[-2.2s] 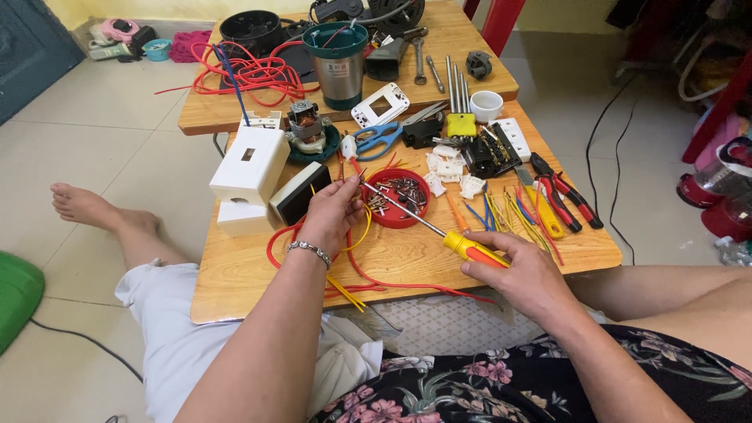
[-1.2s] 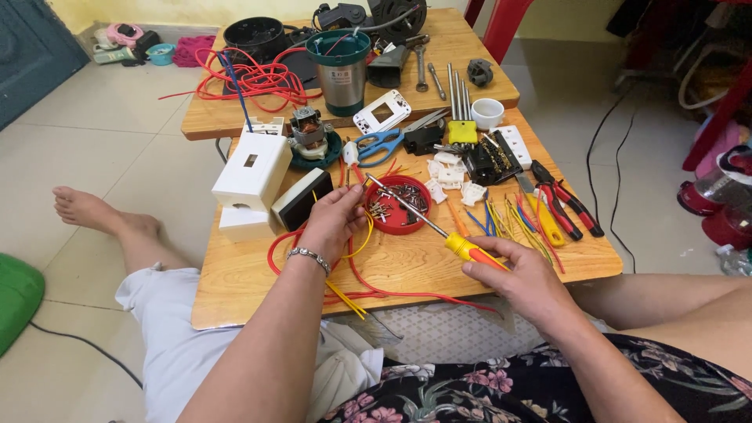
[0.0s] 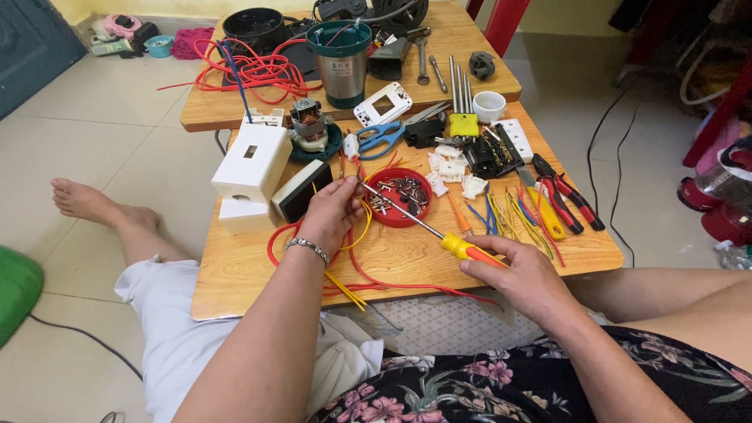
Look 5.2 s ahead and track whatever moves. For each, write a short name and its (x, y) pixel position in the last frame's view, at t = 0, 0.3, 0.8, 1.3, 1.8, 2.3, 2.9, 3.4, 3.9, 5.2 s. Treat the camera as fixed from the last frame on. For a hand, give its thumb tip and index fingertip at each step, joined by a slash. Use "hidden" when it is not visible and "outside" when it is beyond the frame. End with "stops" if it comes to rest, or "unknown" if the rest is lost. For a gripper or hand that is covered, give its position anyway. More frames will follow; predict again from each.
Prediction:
right hand: (466, 270)/(470, 246) (470, 268)/(472, 245) (467, 269)/(471, 246) (465, 270)/(469, 247) (464, 269)/(468, 246) (465, 266)/(462, 243) (458, 271)/(466, 258) (455, 281)/(472, 254) (455, 278)/(466, 252) (452, 286)/(464, 259)

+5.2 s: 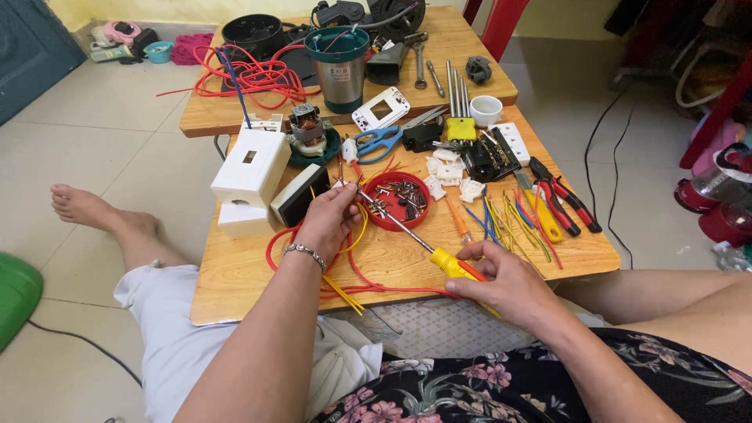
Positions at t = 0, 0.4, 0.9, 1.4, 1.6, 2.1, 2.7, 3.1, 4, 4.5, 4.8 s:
yellow and red screwdriver: (439, 257) (444, 253) (445, 252) (441, 254) (441, 253) (441, 250) (461, 237) (462, 237) (451, 246) (443, 248) (442, 250)
left hand: (353, 184)/(356, 189) (354, 184)/(357, 189) (353, 183)/(357, 189) (353, 183)/(355, 188) (350, 185)/(356, 190) (350, 183)/(355, 190) (367, 187)/(362, 188) (357, 189)/(349, 182) (346, 181)/(346, 175) (347, 178)/(351, 176) (347, 180)/(355, 179)
right hand: (450, 291)/(461, 264) (457, 276)/(462, 265) (461, 271)/(460, 270) (454, 272)/(449, 262) (457, 259)/(451, 273) (464, 250)/(451, 264) (474, 239)/(471, 254) (476, 239)/(472, 253) (464, 253)/(461, 256) (456, 262)/(451, 256) (457, 263)/(449, 263)

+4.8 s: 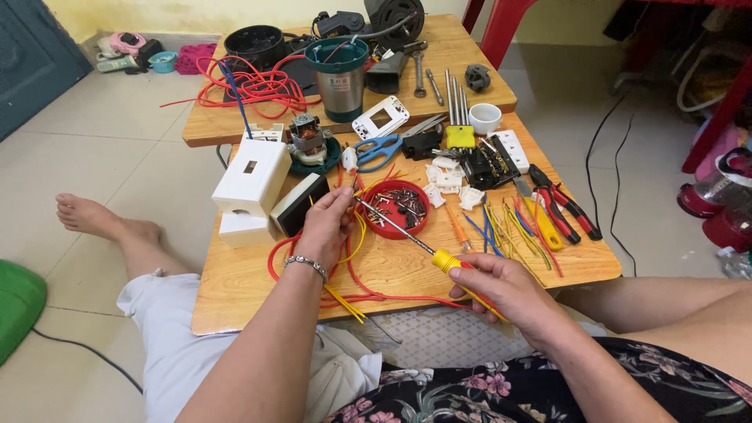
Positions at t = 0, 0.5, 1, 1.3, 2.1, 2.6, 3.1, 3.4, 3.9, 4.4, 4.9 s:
right hand: (456, 272)/(449, 272) (456, 271)/(449, 271) (456, 271)/(449, 268) (457, 271)/(450, 265) (456, 271)/(451, 264) (461, 268)/(455, 267) (475, 254)/(459, 273) (476, 259)/(461, 271) (459, 283)/(463, 253) (460, 287)/(463, 260) (467, 290)/(466, 257)

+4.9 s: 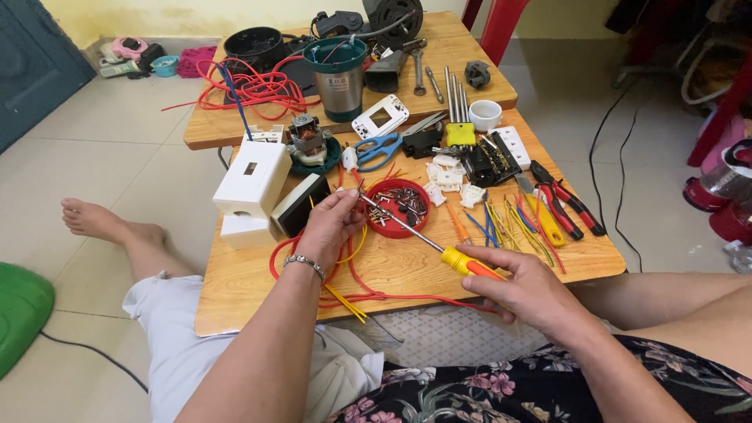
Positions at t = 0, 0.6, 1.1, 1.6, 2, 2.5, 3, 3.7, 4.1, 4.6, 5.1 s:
right hand: (468, 287)/(467, 254) (468, 281)/(470, 247) (474, 281)/(476, 248) (470, 284)/(474, 255) (469, 277)/(469, 252) (462, 279)/(466, 266) (463, 285)/(468, 250) (464, 280)/(463, 250) (454, 293)/(469, 260) (449, 297)/(462, 270) (465, 277)/(462, 276)

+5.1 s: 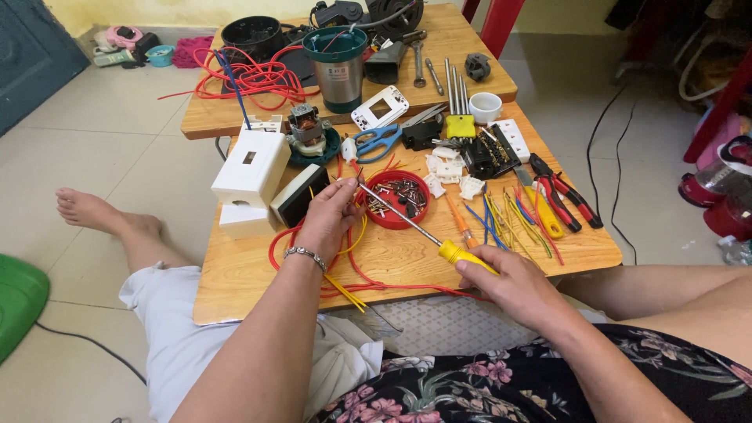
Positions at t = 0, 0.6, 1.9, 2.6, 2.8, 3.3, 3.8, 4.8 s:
right hand: (465, 268)/(461, 268) (469, 270)/(463, 264) (460, 267)/(461, 284) (460, 274)/(457, 275) (451, 289)/(466, 263) (450, 292)/(463, 260) (462, 277)/(461, 272) (463, 270)/(465, 264)

